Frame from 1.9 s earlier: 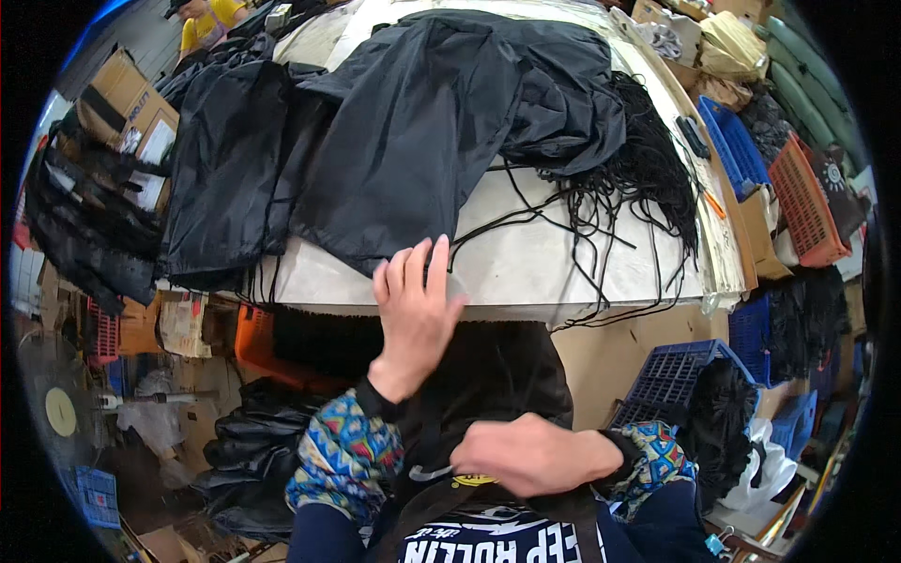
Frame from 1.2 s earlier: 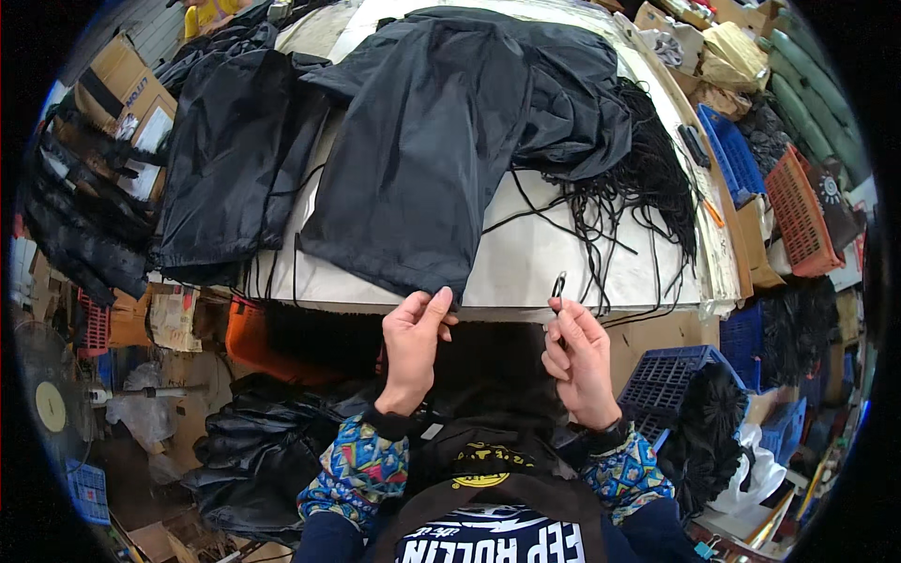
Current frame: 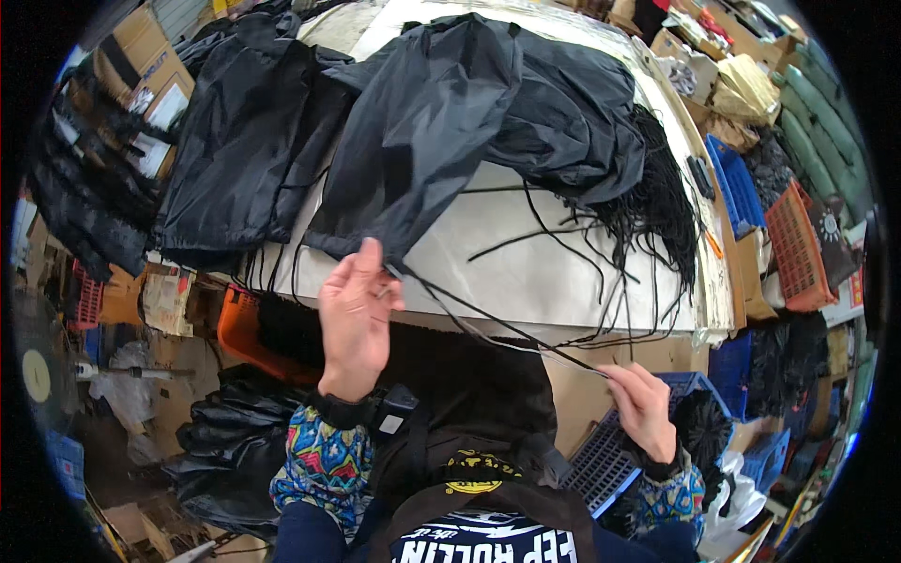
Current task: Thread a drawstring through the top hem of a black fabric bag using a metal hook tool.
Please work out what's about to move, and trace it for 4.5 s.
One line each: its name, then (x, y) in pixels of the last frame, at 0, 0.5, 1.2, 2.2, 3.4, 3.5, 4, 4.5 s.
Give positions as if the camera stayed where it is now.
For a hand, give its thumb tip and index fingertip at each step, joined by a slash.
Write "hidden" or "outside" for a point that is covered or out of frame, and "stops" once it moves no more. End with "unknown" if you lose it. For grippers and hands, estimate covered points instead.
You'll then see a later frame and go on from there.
black fabric bag: (420, 141) (510, 183) (582, 148) (529, 208) (511, 206) (510, 204) (489, 185) (531, 212)
metal hook tool: (598, 370) (559, 344) (771, 185) (546, 290) (527, 336) (512, 361) (524, 355) (537, 372)
black drawstring: (500, 324) (617, 345) (737, 227) hidden hidden hidden (487, 332) (550, 361)
left hand: (368, 242)/(377, 260) (502, 297)/(508, 299) (513, 303)/(526, 273) (495, 320)/(504, 291) (489, 325)/(491, 339) (489, 324)/(490, 337) (439, 292)/(444, 309) (491, 312)/(500, 318)
right hand: (610, 383)/(607, 368) (564, 350)/(561, 341) (756, 213)/(766, 142) (545, 308)/(535, 312) (535, 353)/(538, 341) (526, 373)/(535, 371) (547, 370)/(547, 350) (561, 399)/(554, 396)

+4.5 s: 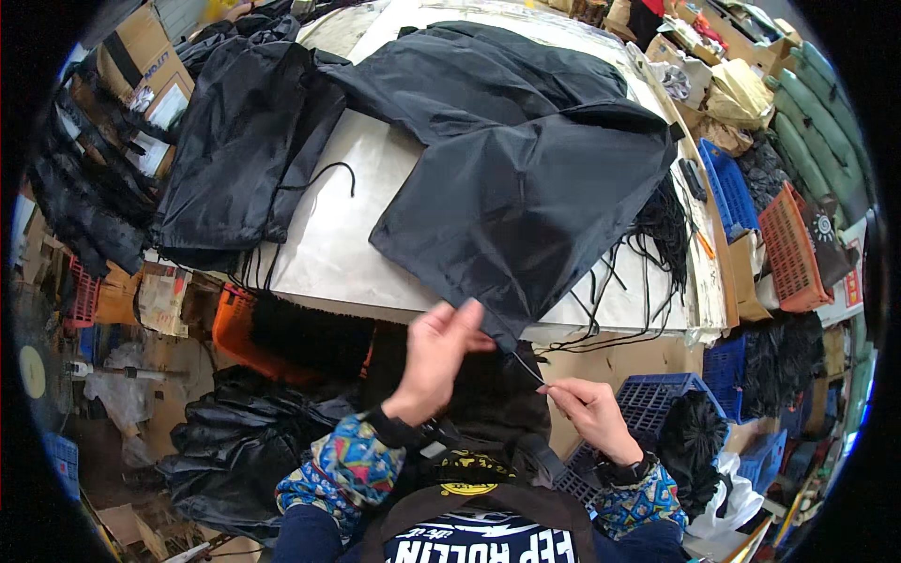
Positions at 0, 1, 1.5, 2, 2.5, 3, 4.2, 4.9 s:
black fabric bag: (524, 211) (644, 301) (532, 347) (455, 318) (228, 126) (267, 105) (253, 152) (253, 152)
metal hook tool: (529, 370) (541, 121) hidden hidden hidden hidden (662, 230) (525, 372)
black drawstring: (542, 359) (649, 295) (729, 233) hidden hidden hidden hidden hidden
black drawstring: hidden hidden hidden hidden hidden hidden (489, 275) (539, 304)
left hand: (484, 309)/(493, 315) (542, 343)/(534, 339) (480, 268)/(456, 214) (464, 174)/(450, 168) (159, 187)/(137, 192) (278, 95)/(284, 66) (375, 429)/(378, 434) (494, 361)/(503, 363)
right hand: (554, 397)/(546, 394) (552, 176)/(549, 156) unknown

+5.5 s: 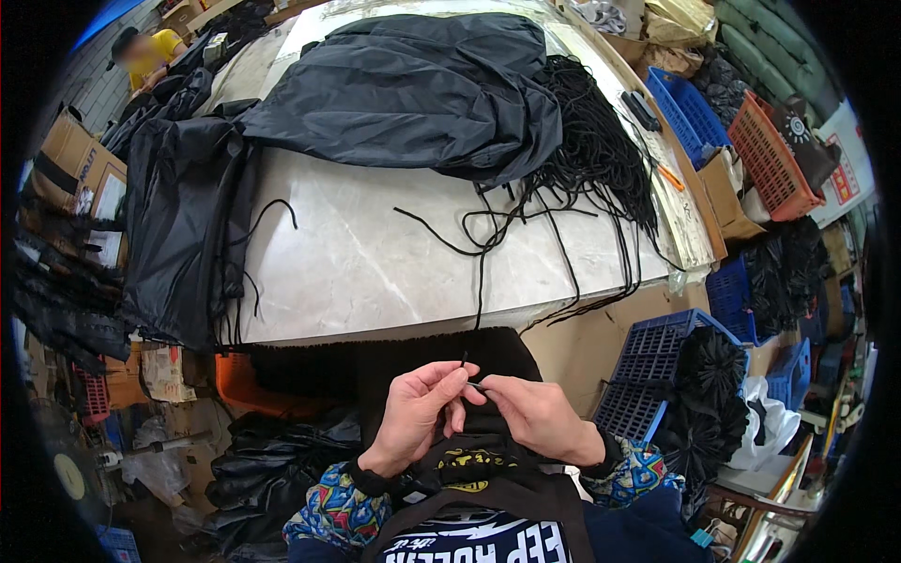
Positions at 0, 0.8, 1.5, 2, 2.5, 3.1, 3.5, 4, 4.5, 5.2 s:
black fabric bag: (415, 110) (397, 101) (468, 244) (429, 196) (448, 208) (492, 218) (489, 217) (482, 217) (472, 197) (507, 175)
metal hook tool: (477, 386) (536, 425) (487, 286) (426, 240) (491, 328) (476, 330) (486, 364) (468, 359) (541, 356) (472, 312)
black drawstring: (479, 303) (534, 328) (593, 303) (560, 302) (521, 300) (519, 313) (545, 326) (524, 323) (527, 353) hidden
left hand: (458, 372)/(472, 370) (381, 160)/(382, 152) (363, 336)/(361, 331) (394, 364)/(395, 362) (423, 342)/(421, 342) (452, 355)/(454, 352) (444, 335)/(462, 337) (443, 332)/(454, 337) (481, 337)/(488, 345) (446, 302)/(448, 282)
right hand: (493, 396)/(488, 382) (545, 416)/(533, 413) (515, 301)/(502, 284) (458, 247)/(442, 237) (500, 344)/(502, 334) (481, 355)/(486, 340) (505, 379)/(507, 366) (484, 374)/(478, 353) (568, 368)/(557, 350) (508, 316)/(502, 293)

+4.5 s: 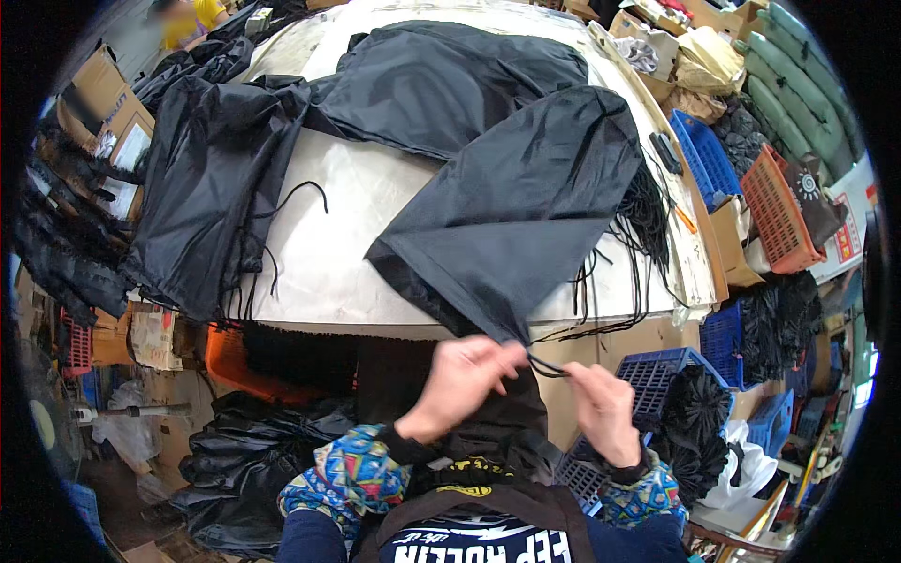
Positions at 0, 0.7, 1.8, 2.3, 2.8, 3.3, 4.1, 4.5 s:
black fabric bag: (514, 211) (555, 198) (530, 237) (528, 225) (528, 220) (532, 229) (530, 233) (585, 257)
metal hook tool: (555, 370) (505, 318) (545, 331) (538, 337) (538, 363) (533, 363) (558, 398) (548, 386)
black drawstring: (542, 366) hidden hidden hidden hidden hidden (541, 379) (568, 314)
left hand: (505, 344)/(508, 353) (481, 305)/(487, 287) (495, 372)/(495, 354) (508, 335)/(514, 337) (509, 331)/(524, 333) (517, 345)/(525, 340) (444, 271)/(470, 291) (535, 334)/(542, 327)
right hand: (578, 384)/(571, 366) (539, 326)/(534, 304) (537, 338)/(534, 359) (529, 348)/(529, 349) (541, 377)/(575, 321) (532, 372)/(573, 310) (575, 414)/(563, 410) (556, 389)/(540, 392)

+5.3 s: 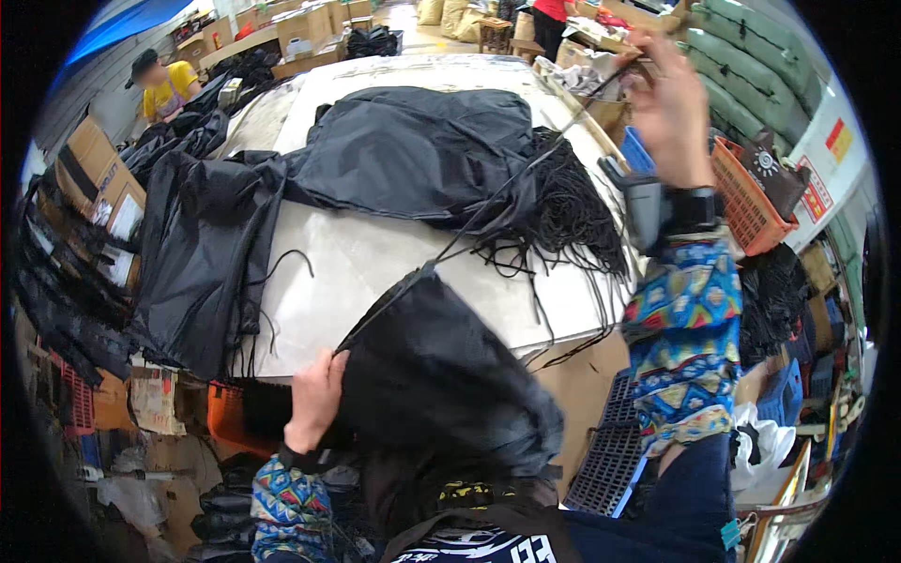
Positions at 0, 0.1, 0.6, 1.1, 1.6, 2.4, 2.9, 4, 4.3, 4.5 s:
black fabric bag: (443, 373) (421, 374) (467, 355) (352, 240) (363, 269) stops
metal hook tool: (645, 59) (652, 51) (656, 125) (545, 216) (443, 297) (434, 358) (519, 339) hidden hidden hidden
black drawstring: (528, 169) (517, 161) (628, 167) hidden hidden hidden hidden hidden hidden hidden
black drawstring: hidden hidden hidden hidden hidden hidden (498, 312) (477, 366) (484, 358) (500, 361)
left hand: (345, 356)/(338, 362) (337, 353)/(320, 345) (403, 260)/(398, 249) (287, 317)/(295, 305) (323, 392)/(301, 376) (282, 339)/(282, 302) (502, 366)/(504, 344) (387, 381)/(407, 377) (332, 380)/(344, 368) (356, 380)/(372, 352)
right hand: (633, 50)/(618, 41) (646, 56)/(627, 47) (664, 144)/(652, 121) (632, 259)/(629, 249) (461, 304)/(462, 296) (467, 364)/(470, 346) (517, 349)/(517, 346) (555, 354)/(552, 360) (648, 323)/(643, 330) (635, 340)/(634, 331)

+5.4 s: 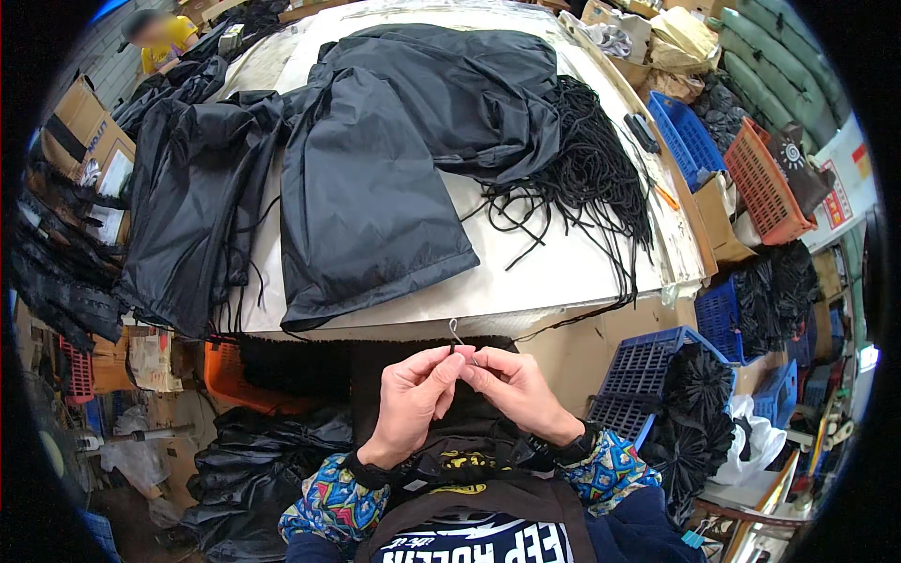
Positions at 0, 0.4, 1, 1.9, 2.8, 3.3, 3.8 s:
black fabric bag: (369, 204) (369, 204) (369, 204) (369, 204) (370, 211) (356, 219) (354, 220)
metal hook tool: (458, 335) (474, 347) (459, 367) (644, 431) (496, 304) (425, 311) (424, 343)
black drawstring: (542, 331) (532, 339) (523, 341) (623, 416) (501, 291) (443, 304) (447, 334)
left hand: (452, 359)/(468, 349) (437, 354)/(451, 343) (443, 367)/(458, 358) (479, 307)/(471, 269) (398, 319)/(414, 323) (393, 328)/(411, 326) (392, 321)/(404, 327)
right hand: (465, 370)/(456, 365) (495, 369)/(477, 359) (484, 387)/(474, 378) (643, 425)/(620, 450) (489, 333)/(492, 322) (446, 336)/(444, 317) (463, 365)/(448, 341)

